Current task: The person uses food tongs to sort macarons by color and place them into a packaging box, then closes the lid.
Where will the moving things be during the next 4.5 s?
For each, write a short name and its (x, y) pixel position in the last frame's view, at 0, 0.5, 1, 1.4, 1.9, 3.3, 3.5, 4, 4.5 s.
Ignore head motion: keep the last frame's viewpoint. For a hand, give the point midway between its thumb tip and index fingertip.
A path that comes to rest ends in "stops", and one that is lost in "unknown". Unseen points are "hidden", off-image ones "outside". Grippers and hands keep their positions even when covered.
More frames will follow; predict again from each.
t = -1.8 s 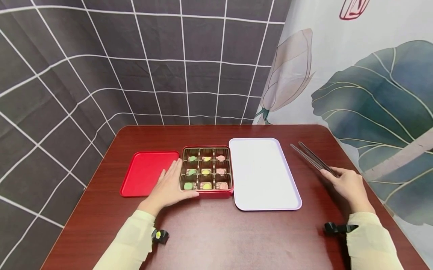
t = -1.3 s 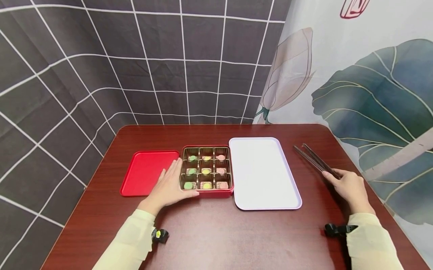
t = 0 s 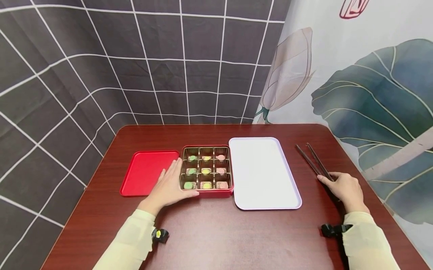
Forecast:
metal food tongs: (320, 170) (311, 174) stops
red square lid: (151, 173) (151, 173) (151, 173) (151, 173) (151, 173) (148, 174) (145, 175) (137, 178) (138, 178)
right hand: (328, 176) (327, 166) (300, 160) (266, 159) (208, 173) (154, 183) (154, 181) (157, 180) (158, 180)

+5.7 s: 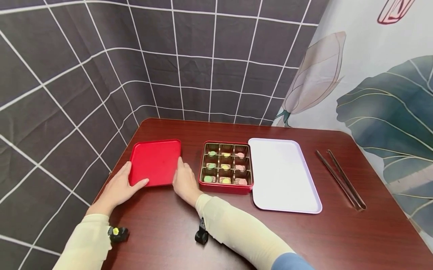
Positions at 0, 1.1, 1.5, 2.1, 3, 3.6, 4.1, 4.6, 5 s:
red square lid: (156, 162) (173, 145) (192, 142) (217, 139) (233, 127) (236, 127) (239, 128) (236, 137) (231, 143)
left hand: (140, 171) (155, 152) (174, 149) (197, 144) (212, 131) (215, 129) (216, 129) (208, 132) (207, 140)
right hand: (180, 163) (203, 148) (221, 146) (248, 142) (265, 132) (265, 130) (271, 128) (271, 132) (263, 143)

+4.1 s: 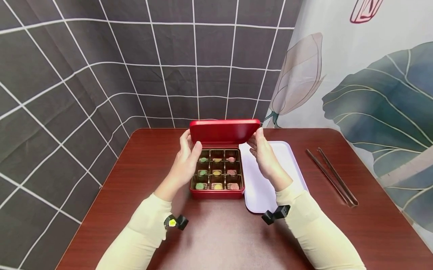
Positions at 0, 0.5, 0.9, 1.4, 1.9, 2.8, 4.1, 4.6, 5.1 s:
red square lid: (223, 133) (221, 141) (218, 147) (218, 154) (217, 159) (218, 166) (218, 167) (217, 167) (212, 163)
left hand: (199, 135) (193, 138) (193, 146) (195, 155) (196, 163) (203, 176) (203, 170) (202, 170) (197, 167)
right hand: (255, 130) (255, 134) (249, 146) (247, 155) (245, 161) (242, 171) (240, 171) (240, 172) (234, 168)

